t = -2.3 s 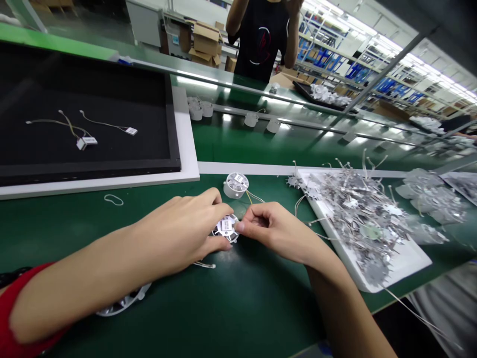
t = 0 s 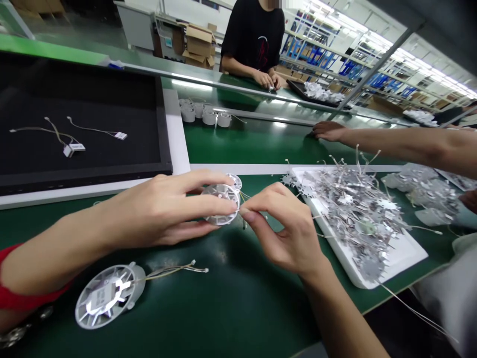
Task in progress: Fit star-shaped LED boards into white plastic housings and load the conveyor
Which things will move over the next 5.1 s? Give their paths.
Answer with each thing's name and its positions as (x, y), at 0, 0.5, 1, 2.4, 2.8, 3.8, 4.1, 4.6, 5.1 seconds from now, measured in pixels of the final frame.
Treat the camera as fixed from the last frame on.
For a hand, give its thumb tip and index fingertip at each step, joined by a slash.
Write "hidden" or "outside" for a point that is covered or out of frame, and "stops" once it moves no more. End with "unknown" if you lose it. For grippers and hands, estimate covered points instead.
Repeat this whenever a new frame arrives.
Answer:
white round plastic housing: (221, 204) (231, 197) (227, 183) (224, 217) (219, 219) (227, 184) (219, 190) (218, 202) (222, 190)
left hand: (210, 214)/(232, 215) (229, 225)/(231, 195) (208, 205)/(228, 203) (230, 223)/(241, 209) (222, 214)/(239, 206) (206, 192)/(241, 172) (213, 200)/(235, 192) (229, 226)/(241, 174) (210, 198)/(242, 182)
right hand: (246, 208)/(240, 220) (243, 207)/(245, 226) (246, 203)/(244, 215) (250, 204)/(251, 222) (222, 239)/(233, 203) (238, 205)/(237, 223) (240, 207)/(239, 222) (246, 200)/(245, 213) (244, 202)/(242, 213)

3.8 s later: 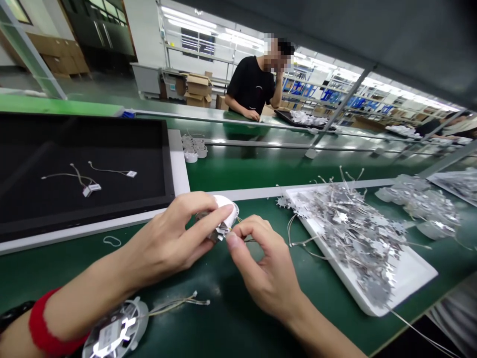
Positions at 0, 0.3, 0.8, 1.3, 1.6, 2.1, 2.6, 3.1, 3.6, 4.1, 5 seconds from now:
white round plastic housing: (223, 216) (218, 220) (218, 231) (220, 222) (221, 223) (223, 226) (224, 231) (221, 246) (210, 247) (179, 251) (149, 251)
star-shaped LED board: (221, 230) (217, 235) (218, 238) (221, 238) (222, 239) (224, 240) (225, 241) (223, 249) (205, 240) (179, 249) (144, 248)
left hand: (206, 223)/(232, 207) (212, 230)/(230, 223) (227, 254)/(235, 205) (210, 229)/(235, 214) (219, 236)/(238, 215) (220, 238)/(239, 215) (226, 254)/(242, 216) (237, 248)/(239, 233) (216, 225)/(222, 225) (202, 254)/(194, 240) (178, 221)/(183, 219)
right hand: (233, 234)/(233, 251) (235, 236)/(234, 250) (240, 228)/(239, 241) (239, 231)/(237, 241) (240, 229)/(237, 238) (243, 227)/(242, 239) (242, 227)/(242, 237) (235, 233)/(239, 247) (246, 234)/(238, 239) (258, 216)/(252, 226) (176, 323)/(169, 298)

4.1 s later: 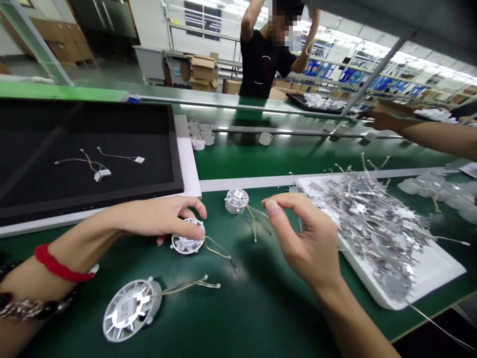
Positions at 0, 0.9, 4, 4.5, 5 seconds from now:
white round plastic housing: (188, 236) (158, 235) stops
star-shaped LED board: (188, 234) (153, 231) stops
white housing with fitted LED board: (131, 309) (131, 309) hidden hidden (210, 218)
left hand: (211, 239)/(203, 225) (186, 207)/(191, 205) unknown
right hand: (271, 202)/(265, 213) (187, 304)/(180, 281) unknown

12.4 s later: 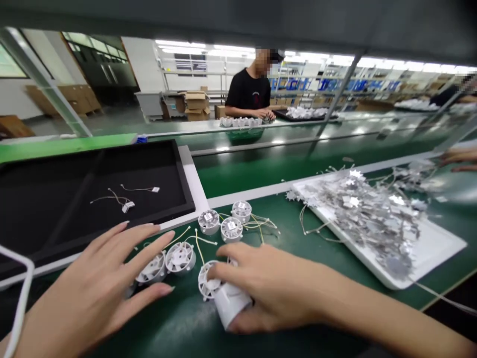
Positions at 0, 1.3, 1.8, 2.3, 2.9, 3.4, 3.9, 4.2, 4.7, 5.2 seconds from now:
white round plastic housing: (234, 263) (253, 254) (247, 249) (233, 255) (238, 259) (234, 259) (231, 257) stops
white round plastic housing: (233, 303) hidden hidden (205, 340) stops
star-shaped LED board: hidden hidden hidden hidden hidden (296, 194) (298, 189) (256, 223) (232, 260) (218, 248)
right hand: (231, 332)/(213, 281) (251, 269)/(246, 263) (251, 247)/(260, 256) (241, 241)/(251, 253) (259, 248)/(269, 260) (289, 199)/(285, 191) (291, 188)/(282, 180) (257, 210)/(250, 196) (235, 249)/(219, 221) (228, 252)/(226, 245)

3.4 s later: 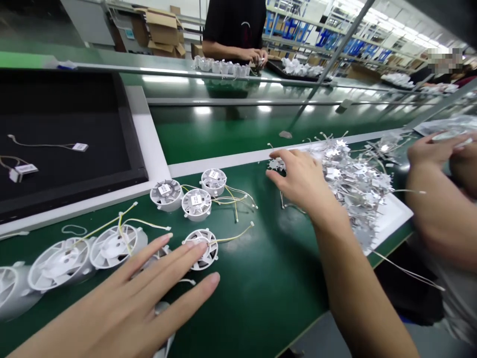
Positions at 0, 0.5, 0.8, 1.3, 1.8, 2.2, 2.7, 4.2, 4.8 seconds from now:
white round plastic housing: (191, 252) (181, 257) (173, 260) (173, 260) (173, 260) hidden hidden (196, 255) (196, 255)
star-shaped LED board: (279, 164) (282, 158) (224, 204) (170, 278) (157, 248) (160, 255) (150, 270) (197, 249) (200, 248)
right hand: (270, 170)/(267, 160) (274, 156)/(265, 145) (228, 185)/(218, 165) (183, 252)/(149, 209) (173, 253)/(172, 240) (159, 272)/(164, 258) (164, 281)/(148, 286) (205, 240)/(218, 256) (210, 240)/(230, 251)

